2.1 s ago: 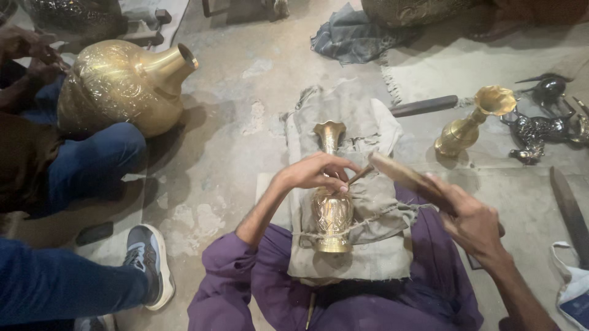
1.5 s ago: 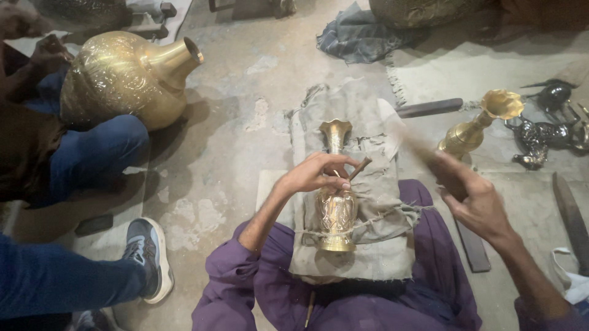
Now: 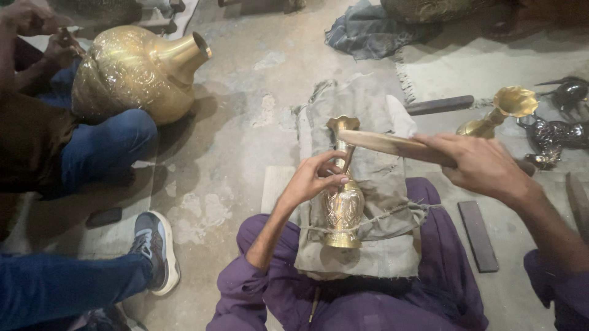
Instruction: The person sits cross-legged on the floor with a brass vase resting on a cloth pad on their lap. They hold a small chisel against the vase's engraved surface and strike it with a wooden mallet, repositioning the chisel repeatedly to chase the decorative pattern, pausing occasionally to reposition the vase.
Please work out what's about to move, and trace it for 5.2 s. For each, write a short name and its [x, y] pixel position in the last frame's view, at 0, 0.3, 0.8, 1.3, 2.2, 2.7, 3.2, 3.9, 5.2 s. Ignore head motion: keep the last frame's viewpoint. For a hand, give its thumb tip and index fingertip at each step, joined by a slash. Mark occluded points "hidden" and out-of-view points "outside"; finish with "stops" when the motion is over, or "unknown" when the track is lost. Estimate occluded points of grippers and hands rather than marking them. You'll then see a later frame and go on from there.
wooden mallet stick: [428, 152] [429, 145] [424, 142] [419, 140] [413, 122] [421, 136] [414, 139] [407, 118] [424, 101]
small metal chisel: [348, 161] [345, 161] [344, 161] [343, 160] [341, 164] [341, 167] [340, 167] [338, 171] [339, 177]
left hand: [345, 180]/[346, 155] [344, 179]/[345, 155] [345, 178]/[345, 156] [345, 177]/[344, 155] [344, 179]/[341, 155] [344, 182]/[340, 161] [343, 182]/[338, 161] [341, 184]/[336, 159] [343, 188]/[337, 166]
right hand: [447, 165]/[418, 138] [448, 161]/[419, 136] [440, 154]/[409, 129] [431, 148]/[403, 126] [428, 138]/[402, 111] [432, 136]/[404, 125] [434, 143]/[400, 126] [428, 135]/[402, 110] [414, 140]/[415, 99]

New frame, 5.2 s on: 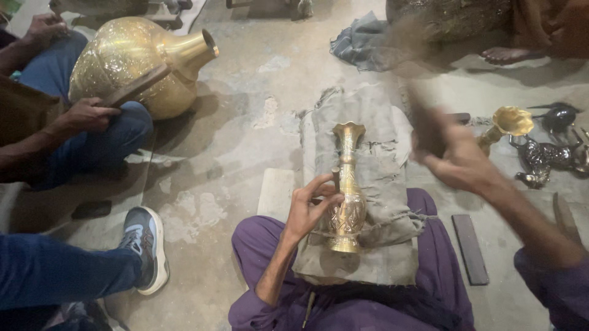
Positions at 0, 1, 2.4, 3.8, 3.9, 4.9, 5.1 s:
wooden mallet stick: [425, 115] [414, 157] [420, 117] [385, 209] [370, 213] [346, 228] [396, 184]
small metal chisel: [337, 184] [336, 186] [338, 191] [293, 205] [290, 203] [296, 197] [305, 185]
left hand: [341, 195]/[336, 172] [341, 199]/[335, 177] [340, 203]/[339, 179] [304, 210]/[291, 195] [303, 206]/[290, 193] [312, 200]/[292, 187] [317, 190]/[300, 176]
right hand: [413, 152]/[416, 112] [438, 165]/[403, 155] [407, 149]/[408, 122] [370, 251]/[378, 241] [371, 254]/[372, 236] [378, 261]/[371, 233] [393, 232]/[398, 204]

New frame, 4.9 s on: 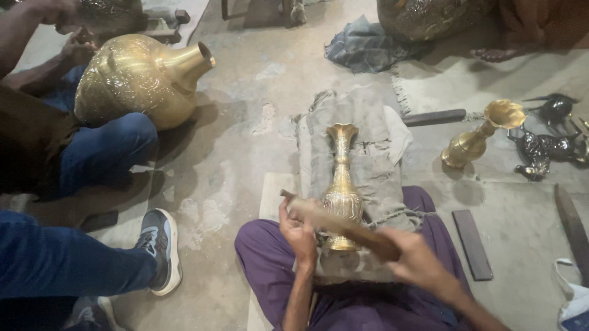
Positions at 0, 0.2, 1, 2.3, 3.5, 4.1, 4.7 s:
wooden mallet stick: [348, 228] [395, 183] [351, 136] [321, 120] [334, 113] [371, 117] [380, 114]
small metal chisel: [296, 200] [305, 187] [310, 189] [312, 190] [312, 184] [317, 181] [319, 178]
left hand: [312, 202]/[293, 190] [317, 192]/[300, 179] [324, 191]/[308, 183] [325, 192]/[310, 183] [327, 190]/[314, 181] [330, 187]/[319, 178] [332, 187]/[324, 178]
right hand: [381, 260]/[373, 232] [394, 231]/[398, 203] [366, 151]/[345, 119] [325, 122]/[297, 113] [334, 126]/[322, 115] [361, 118]/[349, 119] [379, 118]/[343, 112]

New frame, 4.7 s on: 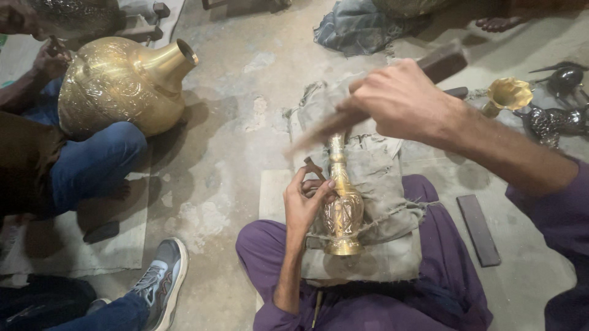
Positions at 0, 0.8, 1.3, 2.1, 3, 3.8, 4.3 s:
wooden mallet stick: [375, 102] [393, 106] [401, 112] [403, 115] [437, 203] [318, 250] [450, 216]
small metal chisel: [318, 172] [322, 169] [321, 169] [322, 169] [282, 203] [298, 204] [325, 164]
left hand: [331, 180]/[322, 171] [333, 183]/[325, 165] [334, 184]/[324, 166] [334, 185]/[325, 164] [295, 206]/[280, 191] [308, 202]/[291, 192] [330, 180]/[323, 148]
right hand: [375, 107]/[337, 103] [405, 107]/[361, 102] [413, 113]/[367, 105] [416, 113]/[371, 108] [377, 244]/[383, 232] [367, 258]/[359, 239] [388, 242]/[400, 235]

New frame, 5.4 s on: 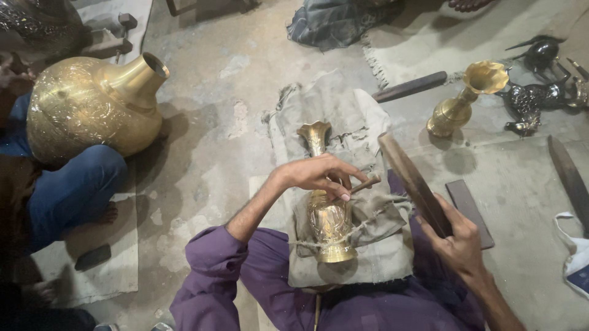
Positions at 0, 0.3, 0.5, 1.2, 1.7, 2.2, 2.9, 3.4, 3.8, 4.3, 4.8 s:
wooden mallet stick: [416, 187] [432, 192] [453, 188] [438, 185] [429, 181] [432, 179] [423, 169] [435, 165] [435, 151] stops
small metal chisel: [363, 186] [362, 188] [364, 190] [360, 186] [358, 181] [354, 177] [348, 172] [345, 171] [346, 171] [345, 170] [340, 169]
left hand: [347, 198]/[368, 178] [348, 197]/[368, 182] [349, 201]/[368, 183] [347, 199]/[366, 179] [345, 196]/[362, 175] [342, 193]/[356, 169] [340, 191]/[349, 165] [340, 189]/[346, 163] [341, 189]/[346, 163] [340, 190]/[344, 163] [338, 188]/[340, 162]
right hand: [422, 223]/[435, 193] [427, 224]/[435, 192] [433, 219]/[448, 188] [435, 210]/[448, 180] [438, 204]/[445, 172] [441, 196]/[441, 161] [442, 188]/[426, 150] [438, 180]/[423, 142] [446, 173]/[429, 132] [450, 169]/[425, 137] [448, 163]/[420, 134]

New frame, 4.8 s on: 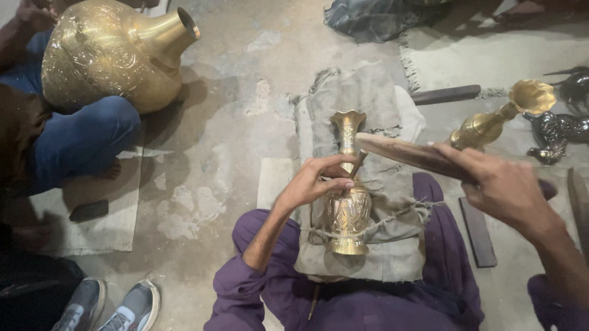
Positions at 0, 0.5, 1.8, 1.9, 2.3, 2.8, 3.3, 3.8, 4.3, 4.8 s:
wooden mallet stick: [449, 165] [448, 165] [367, 110] [389, 108] [368, 95] [383, 97] [401, 96] [416, 108] [425, 123] [426, 128]
small metal chisel: [356, 165] [352, 165] [316, 169] [317, 170] [317, 165] [319, 162] [321, 159] [326, 158] [329, 157] [333, 156]
left hand: [350, 184]/[356, 159] [347, 183]/[351, 156] [331, 176]/[312, 162] [331, 176]/[314, 162] [333, 173]/[318, 161] [334, 172]/[320, 156] [335, 172]/[321, 156] [338, 173]/[324, 153] [339, 174]/[328, 153] [342, 173]/[332, 150]
right hand: [464, 178]/[441, 144] [461, 179]/[438, 138] [377, 115]/[344, 102] [377, 110]/[346, 108] [385, 100]/[349, 90] [396, 103]/[356, 88] [411, 103]/[368, 86] [430, 113]/[386, 97] [439, 131]/[399, 110] [439, 134]/[405, 115]

